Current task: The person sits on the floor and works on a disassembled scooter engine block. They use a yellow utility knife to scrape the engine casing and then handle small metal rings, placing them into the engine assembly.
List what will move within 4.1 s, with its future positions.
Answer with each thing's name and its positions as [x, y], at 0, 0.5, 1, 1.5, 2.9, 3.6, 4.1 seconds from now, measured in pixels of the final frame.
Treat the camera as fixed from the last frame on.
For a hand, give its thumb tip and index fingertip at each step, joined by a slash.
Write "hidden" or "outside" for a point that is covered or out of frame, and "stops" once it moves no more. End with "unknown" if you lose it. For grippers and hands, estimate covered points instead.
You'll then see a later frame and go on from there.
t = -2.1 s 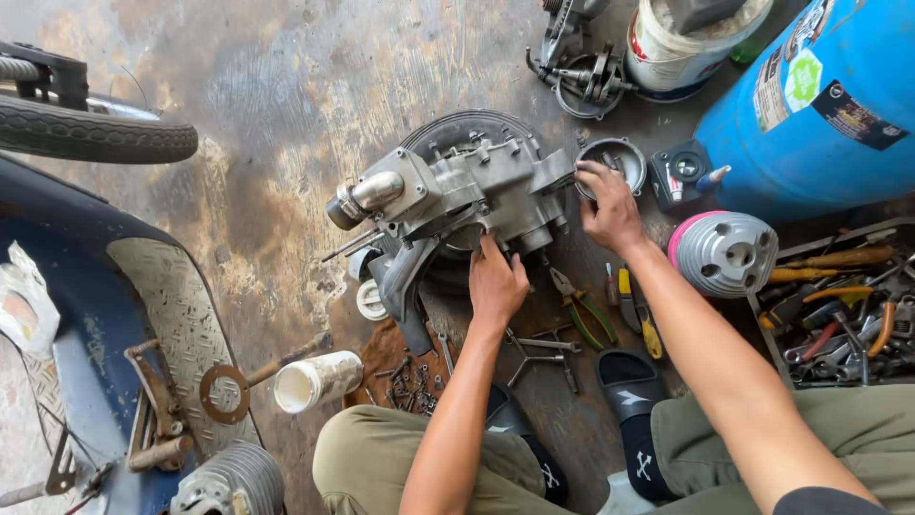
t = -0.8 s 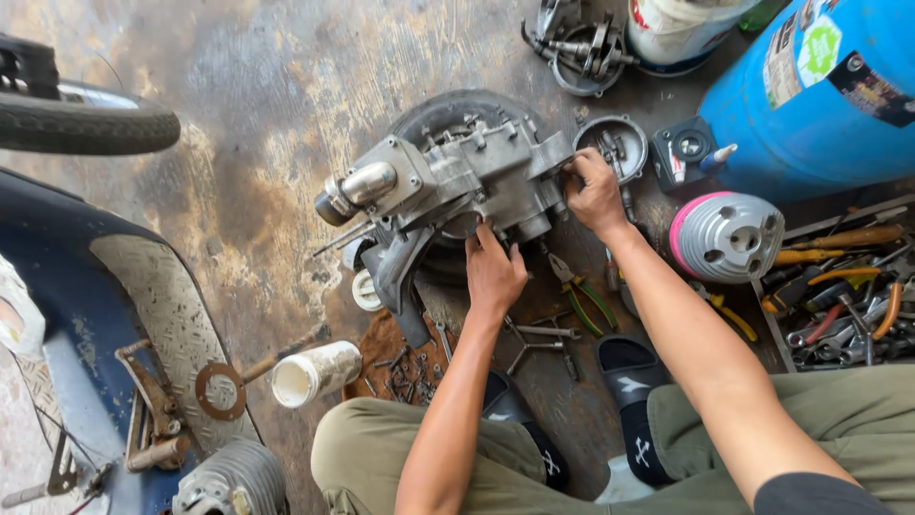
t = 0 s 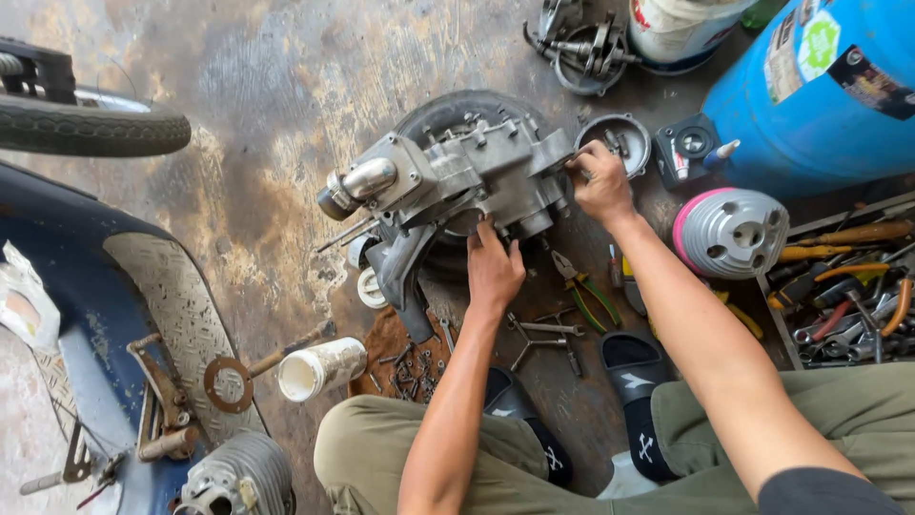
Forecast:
left hand: [513, 245]/[491, 219] [516, 238]/[492, 212] [518, 245]/[489, 216] [517, 247]/[494, 224] [506, 261]/[484, 226] [448, 234]/[449, 232] [449, 234]/[455, 231]
right hand: [568, 167]/[566, 170] [570, 166]/[569, 164] [572, 169]/[572, 161] [580, 178]/[572, 173] [599, 183]/[603, 162] [538, 257]/[530, 244] [526, 264]/[513, 250]

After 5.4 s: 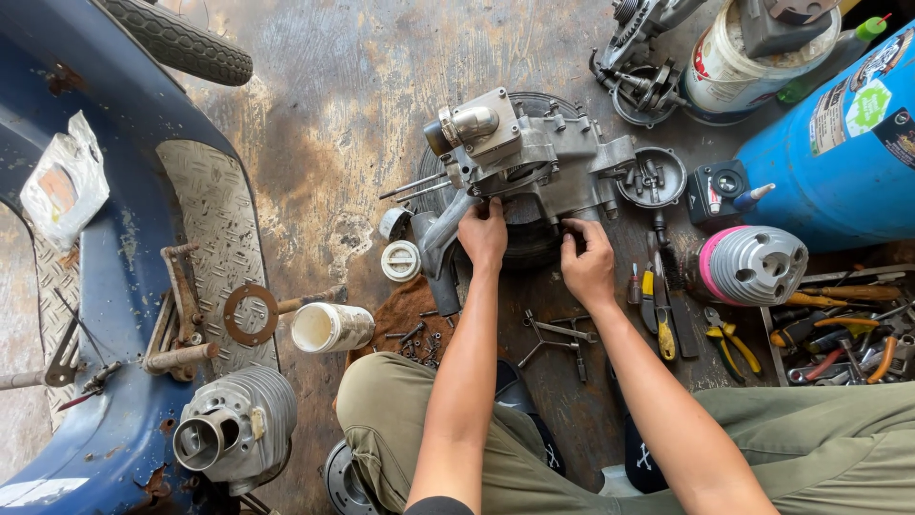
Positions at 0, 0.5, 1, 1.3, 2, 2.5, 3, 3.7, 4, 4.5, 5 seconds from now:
grey metal scooter engine block: [520, 166] [522, 165] [518, 165] [519, 163] [521, 147] stops
left hand: [490, 201]/[492, 205] [495, 200]/[493, 206] [485, 209]/[481, 212] [506, 224]/[488, 218] [457, 195]/[414, 153] [452, 192]/[431, 149] [447, 201]/[432, 145] stops
right hand: [567, 238]/[562, 222] [569, 237]/[564, 222] [572, 239]/[567, 224] [577, 241]/[572, 226] [527, 201]/[524, 178] [506, 185]/[504, 162] [493, 179]/[487, 162] [492, 189]/[498, 156] [472, 179]/[470, 168] [488, 172]/[478, 167] [497, 170]/[496, 168]

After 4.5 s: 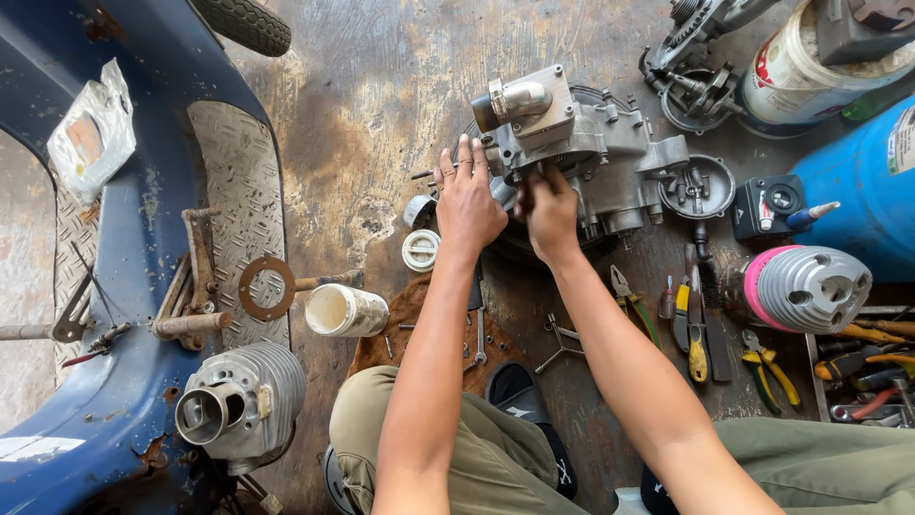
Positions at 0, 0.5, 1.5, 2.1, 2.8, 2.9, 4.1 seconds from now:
right hand: [535, 175]/[525, 168] [547, 174]/[546, 171] [524, 196]/[555, 157] [523, 203]/[550, 162] [523, 200]/[551, 158] [519, 201]/[541, 158] [524, 204]/[530, 166]

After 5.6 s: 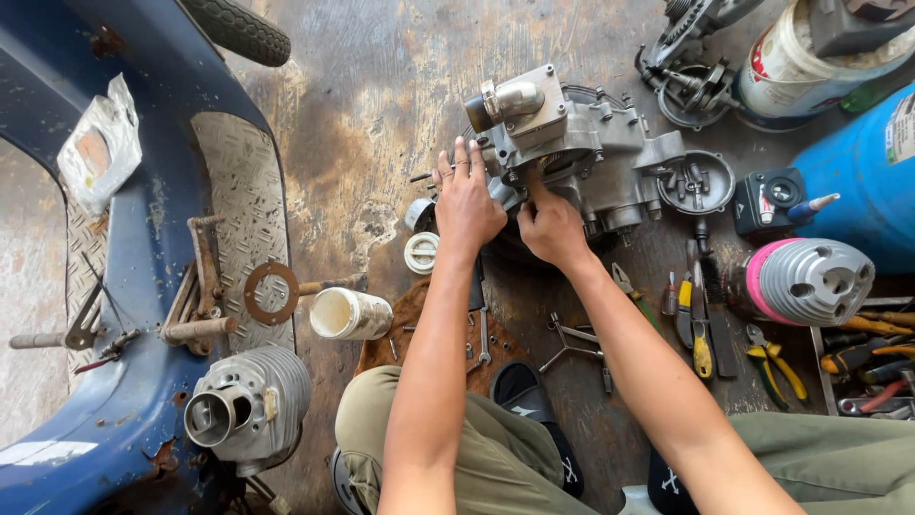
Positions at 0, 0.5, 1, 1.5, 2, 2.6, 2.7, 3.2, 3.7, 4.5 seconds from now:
right hand: [532, 208]/[536, 168] [537, 207]/[535, 162] [540, 208]/[554, 162] [529, 203]/[542, 159] [527, 206]/[532, 162] [540, 204]/[539, 157] [535, 204]/[536, 160] [528, 200]/[522, 167] stops

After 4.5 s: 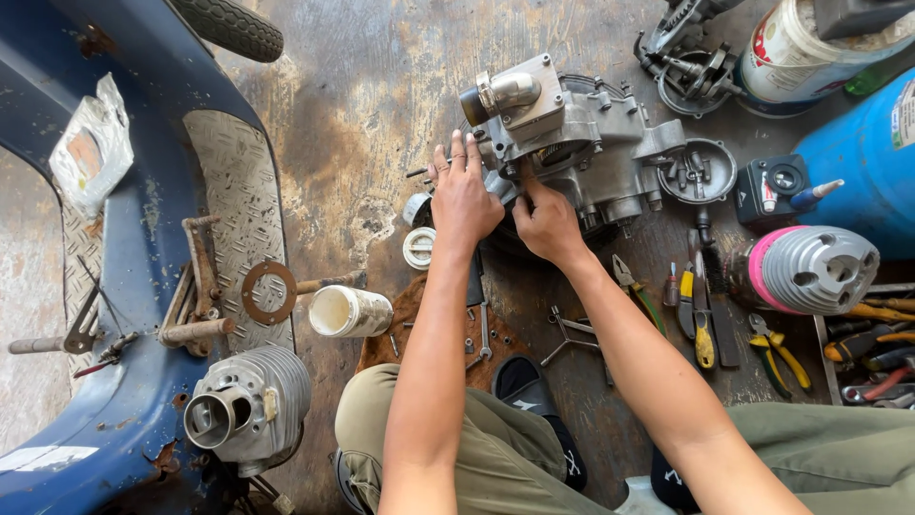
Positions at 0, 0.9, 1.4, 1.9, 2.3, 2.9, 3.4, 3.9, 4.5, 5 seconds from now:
right hand: [526, 201]/[530, 163] [530, 203]/[532, 160] [528, 199]/[526, 157] [524, 197]/[523, 166] [535, 200]/[530, 163] [536, 200]/[549, 154] [528, 200]/[536, 157] [527, 182]/[546, 146] [542, 154]/[535, 173] [536, 175]/[535, 186]

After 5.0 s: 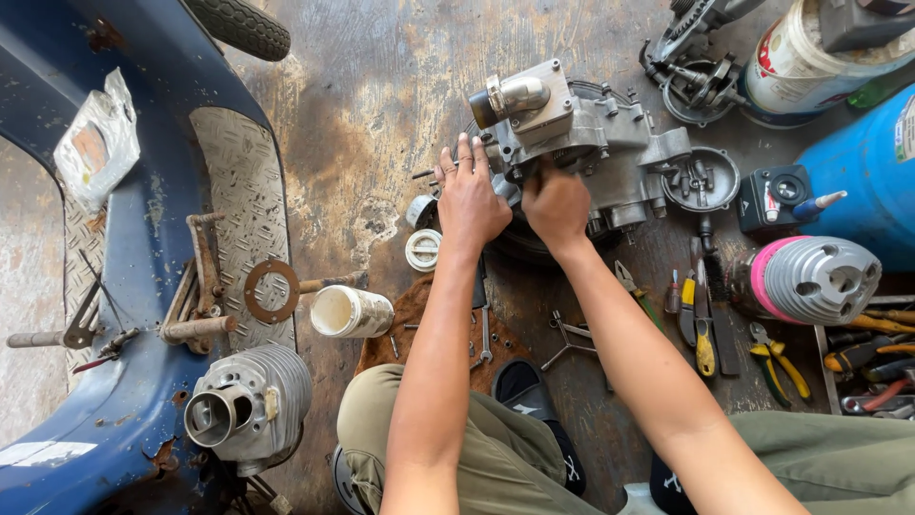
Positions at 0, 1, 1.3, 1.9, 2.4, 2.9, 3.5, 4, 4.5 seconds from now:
grey metal scooter engine block: [566, 145] [569, 149] [569, 153] [552, 164] [561, 157] [557, 165] [542, 168] [552, 177] [557, 175]
left hand: [491, 203]/[473, 143] [495, 204]/[479, 145] [498, 201]/[480, 148] [497, 198]/[481, 151] [499, 195]/[482, 149] [553, 146]/[493, 108] [535, 134]/[524, 118] [539, 139]/[518, 121] [562, 160]/[528, 131]
right hand: [540, 178]/[539, 189] [539, 208]/[550, 162] [561, 177]/[554, 139] [501, 133]/[519, 142] [585, 154]/[587, 169] [620, 135]/[610, 122] [547, 126]/[567, 76] [543, 96]/[559, 86] [545, 86]/[570, 78]

